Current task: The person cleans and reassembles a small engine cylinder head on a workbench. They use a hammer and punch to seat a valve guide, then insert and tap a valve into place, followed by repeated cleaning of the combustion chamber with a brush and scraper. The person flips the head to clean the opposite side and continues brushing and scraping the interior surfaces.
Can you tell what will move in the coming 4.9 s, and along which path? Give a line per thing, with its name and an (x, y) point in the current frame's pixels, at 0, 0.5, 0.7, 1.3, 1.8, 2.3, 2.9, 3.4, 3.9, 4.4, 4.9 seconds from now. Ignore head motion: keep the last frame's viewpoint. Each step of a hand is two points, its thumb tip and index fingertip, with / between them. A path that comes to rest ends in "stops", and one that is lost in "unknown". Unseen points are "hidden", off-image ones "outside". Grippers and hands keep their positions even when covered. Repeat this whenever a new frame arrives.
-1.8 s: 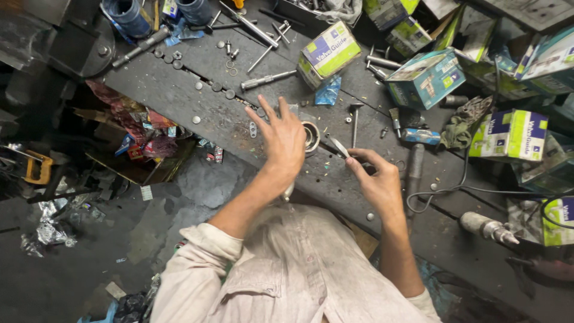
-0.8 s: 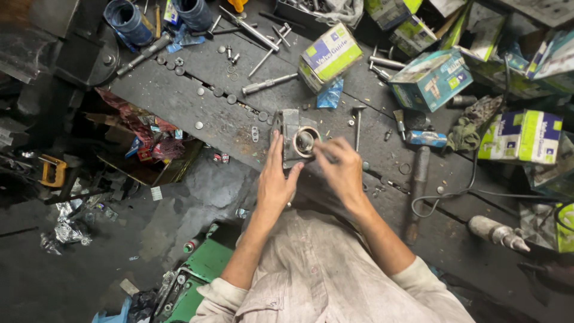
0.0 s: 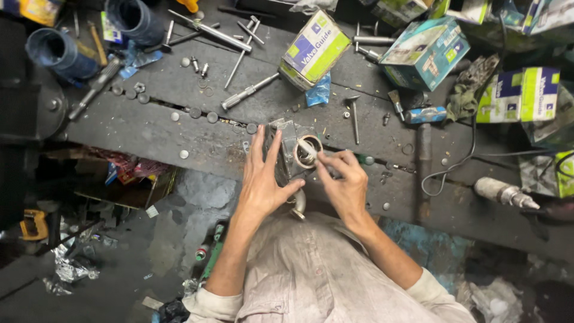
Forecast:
small engine cylinder head: (297, 153) (303, 161) (307, 164) (311, 162) (315, 166) (313, 167) (308, 164) (307, 160) (289, 152) (277, 145) (266, 148)
flat steel file scraper: (327, 167) (337, 179) (345, 183) (333, 182) (335, 187) (353, 183) (358, 180) (374, 183) (325, 194) (356, 164) (332, 164)
left hand: (302, 185)/(275, 129) (312, 185)/(290, 142) (314, 186)/(295, 149) (320, 184)/(299, 149) (323, 187)/(303, 150) (324, 188)/(304, 148) (319, 187)/(299, 146) (310, 201)/(286, 142) (294, 185)/(271, 150) (295, 178)/(257, 158) (252, 174)/(217, 133)
right hand: (319, 163)/(322, 151) (328, 176)/(332, 168) (333, 175)/(338, 168) (329, 174)/(335, 168) (331, 180)/(337, 172) (339, 177)/(343, 171) (344, 170)/(349, 162) (356, 175)/(361, 168) (315, 182)/(317, 177) (343, 155)/(344, 144) (298, 167)/(301, 158)

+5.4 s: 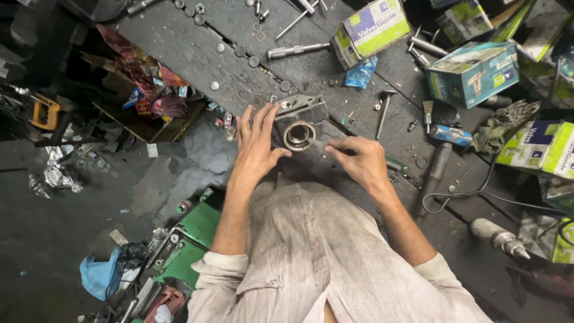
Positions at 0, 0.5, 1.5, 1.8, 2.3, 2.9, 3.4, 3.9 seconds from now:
flat steel file scraper: (359, 156) (354, 152) (359, 150) (363, 127) (365, 115) (373, 115) (369, 144) (350, 159)
left hand: (290, 155)/(276, 102) (291, 154)/(276, 102) (291, 154)/(278, 103) (294, 153)/(279, 99) (297, 153)/(282, 97) (300, 151)/(284, 93) (299, 153)/(282, 96) (296, 159)/(279, 102)
right hand: (326, 143)/(331, 134) (321, 151)/(324, 143) (326, 150)/(330, 145) (330, 135)/(334, 131) (337, 129)/(328, 124) (333, 130)/(337, 124) (334, 148)/(344, 140) (319, 152)/(328, 145)

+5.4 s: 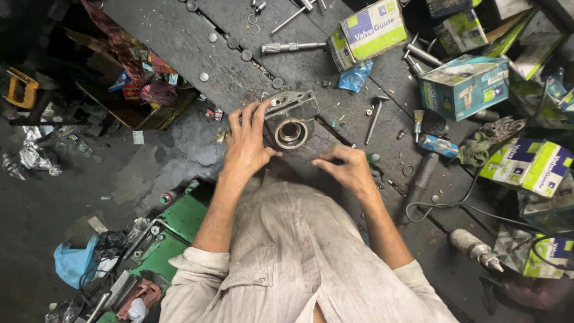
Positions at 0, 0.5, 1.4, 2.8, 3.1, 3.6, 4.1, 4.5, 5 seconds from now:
small engine cylinder head: (290, 121) (291, 105) (291, 103) (317, 132) (317, 134) (308, 121) stops
flat steel file scraper: (338, 163) (331, 160) (345, 148) (372, 151) (373, 135) (379, 117) (378, 106) (371, 119) (344, 115)
left hand: (281, 157)/(268, 96) (299, 131)/(264, 97) (293, 134)/(268, 100) (295, 172)/(292, 118) (292, 183)/(292, 123) (269, 126)/(248, 94) (269, 116)/(255, 92) (267, 114)/(255, 90) (236, 115)/(215, 95)
right hand: (308, 154)/(317, 148) (308, 144)/(315, 141) (318, 131)/(322, 133) (342, 148)/(347, 139) (352, 136)/(356, 127) (356, 124)/(361, 113) (354, 121)/(354, 107) (344, 119)/(348, 107) (324, 123)/(328, 113)

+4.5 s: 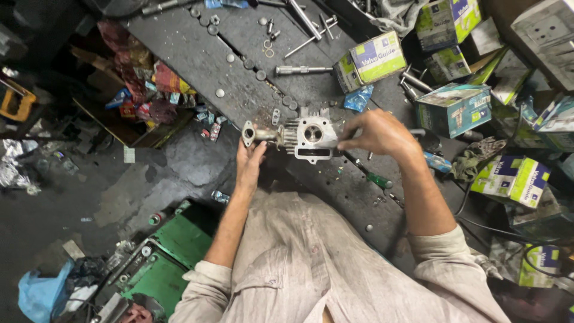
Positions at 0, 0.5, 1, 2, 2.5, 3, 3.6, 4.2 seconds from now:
small engine cylinder head: (309, 135) (309, 137) (309, 137) (301, 150) (350, 179) (352, 180) (346, 182) (350, 177)
flat steel file scraper: (370, 138) (352, 131) (264, 100) (307, 41) stops
green-handled screwdriver: (370, 176) (370, 176) (370, 176) (496, 271) (406, 194) (392, 211) (364, 229) (369, 238)
left hand: (269, 133)/(257, 111) (240, 133)/(219, 113) (246, 106)/(246, 91) (266, 167)/(276, 127) (323, 192)/(326, 161) (325, 194)/(323, 160) (318, 196)/(314, 161) (323, 187)/(320, 157)
right hand: (340, 140)/(343, 129) (323, 142)/(326, 134) (283, 166)/(281, 137) (517, 275)/(504, 265) (433, 204)/(388, 197) (429, 231)/(384, 215) (415, 239)/(399, 231) (352, 244)/(353, 240)

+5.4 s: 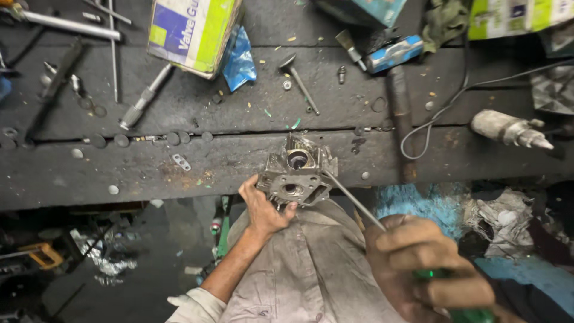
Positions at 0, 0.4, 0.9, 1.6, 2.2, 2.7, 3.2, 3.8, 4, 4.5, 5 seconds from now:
small engine cylinder head: (299, 177) (311, 189) (326, 190) (327, 195) (324, 185) (319, 189) (317, 196) (319, 178) (318, 170) (306, 133) (306, 121)
green-handled screwdriver: (399, 244) (345, 233) (336, 228) (341, 265) (343, 237) (331, 237) (328, 246) (331, 217) (360, 214) (432, 182) (433, 162)
dark ring gasket: (298, 160) (298, 160) (298, 160) (298, 160) (298, 160) (298, 160) (305, 167) (320, 77) stops
left hand: (299, 200)/(265, 174) (312, 213)/(268, 177) (326, 218)/(279, 188) (322, 229)/(290, 202) (325, 214)/(291, 183) (320, 219)/(287, 189) (312, 228)/(282, 197) (309, 206)/(285, 177) (307, 195)/(294, 153) (306, 155)/(349, 115) (305, 151)/(323, 82)
right hand: outside/(439, 294) (368, 303)/(372, 293) (339, 295)/(346, 287) (319, 276)/(336, 302) (366, 316)/(359, 297) (306, 275)/(338, 297) (316, 319)/(333, 289) (320, 278)/(328, 262) (400, 303)/(367, 267) (483, 217)/(448, 213) (490, 193)/(452, 190)

